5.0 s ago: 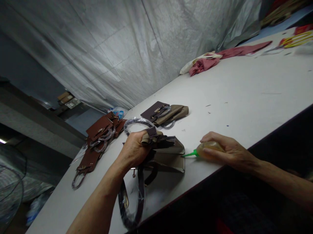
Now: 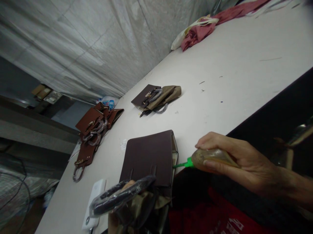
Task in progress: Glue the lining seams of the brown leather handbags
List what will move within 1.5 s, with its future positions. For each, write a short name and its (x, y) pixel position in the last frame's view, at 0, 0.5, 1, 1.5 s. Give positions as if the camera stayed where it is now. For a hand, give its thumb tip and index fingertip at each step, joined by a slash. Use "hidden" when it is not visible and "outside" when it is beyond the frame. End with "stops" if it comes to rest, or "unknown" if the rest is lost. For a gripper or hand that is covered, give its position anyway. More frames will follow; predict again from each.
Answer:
glue bottle with green nozzle: (210, 161) (213, 179) (216, 174) (226, 188)
left hand: (121, 192)/(133, 188) (142, 209)/(145, 186) (151, 209)/(152, 186) (153, 210)/(153, 199)
right hand: (205, 164)/(202, 159) (210, 179)/(203, 172) (212, 175)/(205, 167) (219, 188)/(209, 178)

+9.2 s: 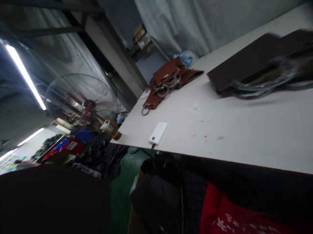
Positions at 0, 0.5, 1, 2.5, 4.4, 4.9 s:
dark brown handbag with olive lining: hidden (144, 81) (280, 109) (296, 105) hidden hidden

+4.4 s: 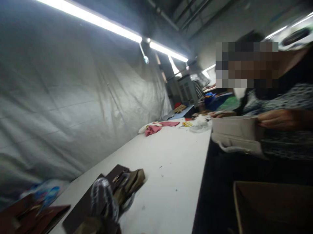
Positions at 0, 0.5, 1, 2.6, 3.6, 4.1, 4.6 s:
glue bottle with green nozzle: hidden hidden outside outside (167, 219) (162, 223) (159, 226)

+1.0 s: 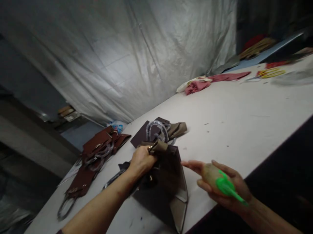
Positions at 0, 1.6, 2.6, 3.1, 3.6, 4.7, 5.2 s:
glue bottle with green nozzle: (215, 178) (212, 169) (215, 159) (211, 160) (208, 161) (212, 180) (213, 192)
dark brown handbag with olive lining: (164, 182) (167, 172) hidden hidden hidden (167, 205) (168, 206)
left hand: (156, 157)/(158, 160) (165, 148)/(168, 150) unknown
right hand: (206, 160)/(188, 161) (203, 151)/(187, 154) (209, 155)/(210, 152) (205, 158)/(204, 155) (203, 161)/(202, 157) (210, 181)/(205, 176) (217, 200)/(206, 193)

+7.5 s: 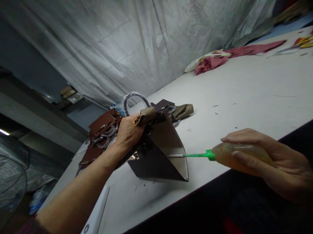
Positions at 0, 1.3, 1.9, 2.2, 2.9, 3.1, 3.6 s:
glue bottle with green nozzle: (239, 157) (211, 148) (213, 152) (213, 154) (220, 169) (219, 164) (222, 172)
dark brown handbag with olive lining: hidden (163, 166) (164, 169) (164, 170) (161, 179) (160, 180) (160, 188)
right hand: (235, 153)/(228, 144) (206, 146)/(205, 144) (209, 151)/(207, 149) (210, 154)/(208, 150) (216, 164)/(211, 161) (215, 163)/(210, 158) (219, 169)/(214, 166)

